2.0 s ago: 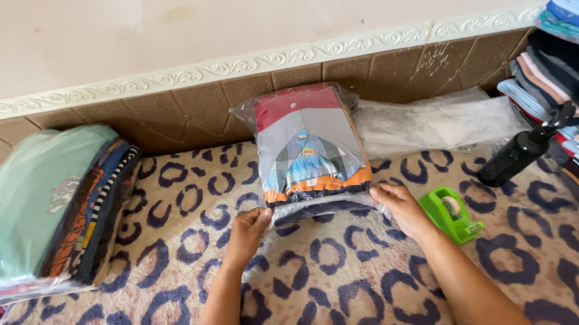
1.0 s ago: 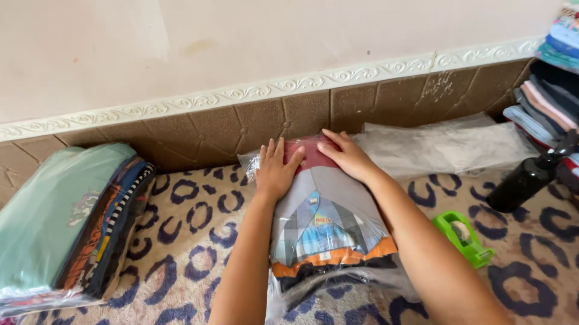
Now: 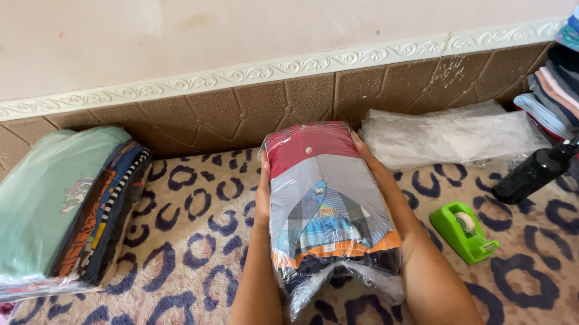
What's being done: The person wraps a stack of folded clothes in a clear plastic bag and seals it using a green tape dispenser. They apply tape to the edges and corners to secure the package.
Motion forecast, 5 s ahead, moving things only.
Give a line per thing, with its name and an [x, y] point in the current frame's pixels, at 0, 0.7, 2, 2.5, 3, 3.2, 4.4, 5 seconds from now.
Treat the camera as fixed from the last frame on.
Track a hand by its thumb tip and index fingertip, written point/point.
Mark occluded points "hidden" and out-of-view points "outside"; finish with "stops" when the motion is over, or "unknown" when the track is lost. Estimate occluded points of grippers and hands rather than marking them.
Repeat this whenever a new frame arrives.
folded clothes stack in clear plastic bag: [326, 200] [328, 197] [320, 152] [319, 150] [318, 150] [319, 150] [320, 146] [323, 146]
left hand: [266, 160]/[264, 148] [267, 243]/[264, 229] [271, 226]/[259, 197] [282, 225]/[278, 214] [330, 221]/[337, 233] [373, 218]/[372, 194] [372, 213]/[369, 193] [378, 200]/[373, 198]
right hand: [355, 139]/[351, 128] [372, 167]/[361, 180] [392, 184]/[389, 172] [389, 221]/[381, 206] [391, 203]/[399, 212] [393, 205]/[395, 215] [383, 206]/[405, 214] [393, 224]/[380, 202]

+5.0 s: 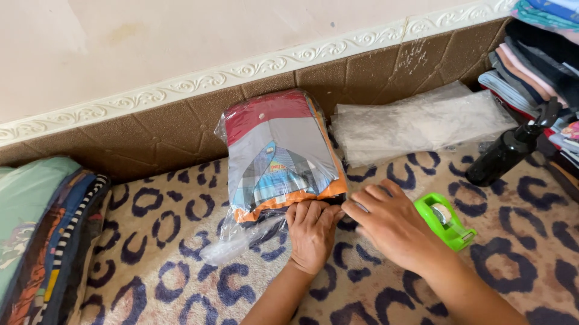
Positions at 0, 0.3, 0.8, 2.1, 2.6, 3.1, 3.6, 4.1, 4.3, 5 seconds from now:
left hand: [344, 209]/[339, 207] [337, 214]/[334, 203] [350, 219]/[345, 201] [349, 210]/[349, 210] [335, 223]/[340, 215] [351, 212]/[374, 210] [363, 211]/[369, 217] [337, 221]/[345, 214] [332, 215]/[335, 223] [323, 194]/[316, 208]
right hand: [363, 230]/[346, 209] [371, 210]/[379, 219] [361, 203]/[369, 213] [363, 217]/[354, 211] [361, 209]/[356, 214] [359, 220]/[360, 225] [377, 231]/[369, 243] [333, 252]/[342, 259] [334, 236]/[337, 244] [329, 218]/[320, 220]

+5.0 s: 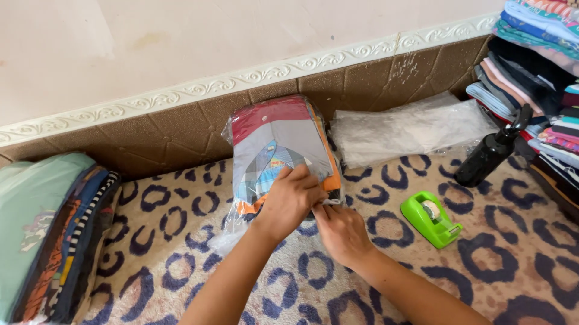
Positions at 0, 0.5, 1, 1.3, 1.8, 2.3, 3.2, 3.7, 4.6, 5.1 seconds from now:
left hand: [320, 188]/[313, 200] [306, 203]/[310, 203] [299, 209]/[302, 211] [304, 208]/[304, 211] [308, 204]/[305, 195] [314, 210]/[303, 203] [316, 206]/[298, 207] [312, 206]/[299, 207] stops
right hand: [325, 211]/[317, 213] [323, 208]/[314, 205] [321, 202]/[315, 207] [319, 211]/[322, 201] [317, 209]/[321, 204] [318, 207]/[322, 205] [317, 206]/[322, 204] [459, 226]/[459, 220] [449, 226]/[452, 228] [460, 233]/[465, 239]

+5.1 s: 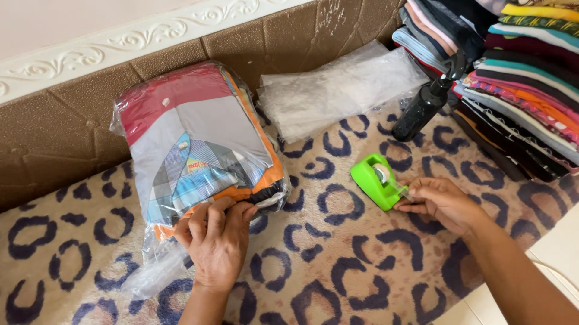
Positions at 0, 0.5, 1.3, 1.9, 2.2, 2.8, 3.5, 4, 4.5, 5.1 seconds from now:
left hand: [255, 205]/[244, 206] [255, 205]/[243, 209] [252, 207]/[244, 214] [251, 206]/[244, 217] [250, 207]/[245, 217] [252, 206]/[246, 216] [255, 212]/[248, 219] [251, 214]/[252, 220] [254, 214]/[247, 224] [251, 218]/[248, 230]
right hand: [408, 191]/[413, 196] [405, 197]/[409, 201] [367, 206]/[361, 199] [268, 213]/[267, 202] [268, 215]/[267, 206] [265, 209]/[263, 200] [268, 211]/[264, 202] [262, 209]/[264, 213] [265, 210]/[277, 213] [265, 212]/[259, 216]

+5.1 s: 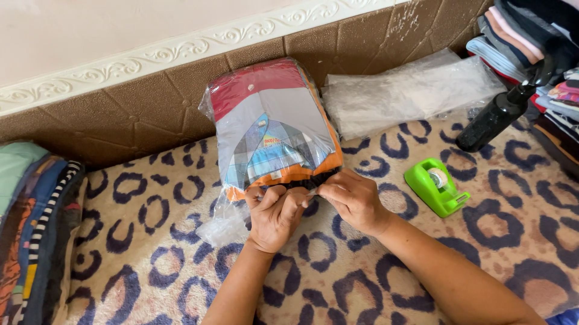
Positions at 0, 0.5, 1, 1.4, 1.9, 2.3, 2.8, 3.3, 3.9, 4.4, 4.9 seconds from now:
left hand: [307, 193]/[302, 203] [305, 198]/[303, 207] [304, 186]/[305, 192] [305, 186]/[307, 190] [303, 184]/[307, 188] [312, 183]/[306, 191] [316, 181]/[304, 192] [311, 181]/[303, 193] [255, 220]/[245, 217] [255, 216]/[253, 223] [252, 231]/[245, 234]
right hand: [320, 189]/[314, 192] [318, 190]/[316, 193] [312, 187]/[319, 191] [314, 187]/[322, 191] [322, 187]/[328, 184] [319, 185]/[327, 185] [324, 182]/[333, 182] [326, 181]/[329, 181] [317, 198]/[308, 192] [254, 213]/[259, 213] [255, 210]/[266, 219]

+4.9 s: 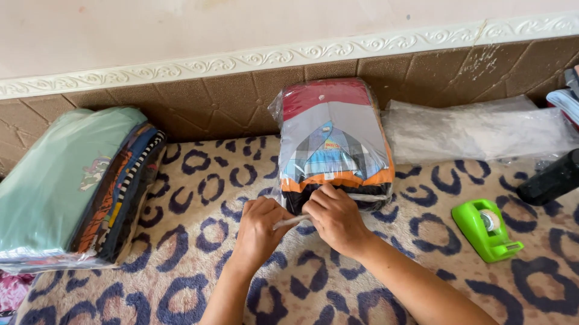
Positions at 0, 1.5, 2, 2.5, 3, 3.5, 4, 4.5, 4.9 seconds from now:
left hand: [297, 223]/[290, 223] [288, 198]/[299, 216] [309, 209]/[296, 198] [298, 217]/[290, 218] [286, 191]/[289, 216] [299, 205]/[290, 204] [320, 230]/[313, 225] [309, 205]/[301, 224] [307, 200]/[305, 220]
right hand: [304, 205]/[312, 215] [302, 203]/[300, 197] [306, 195]/[313, 207] [303, 201]/[308, 207] [300, 199]/[299, 199] [300, 197]/[304, 200] [322, 205]/[332, 209] [324, 196]/[326, 203] [314, 211]/[314, 199]

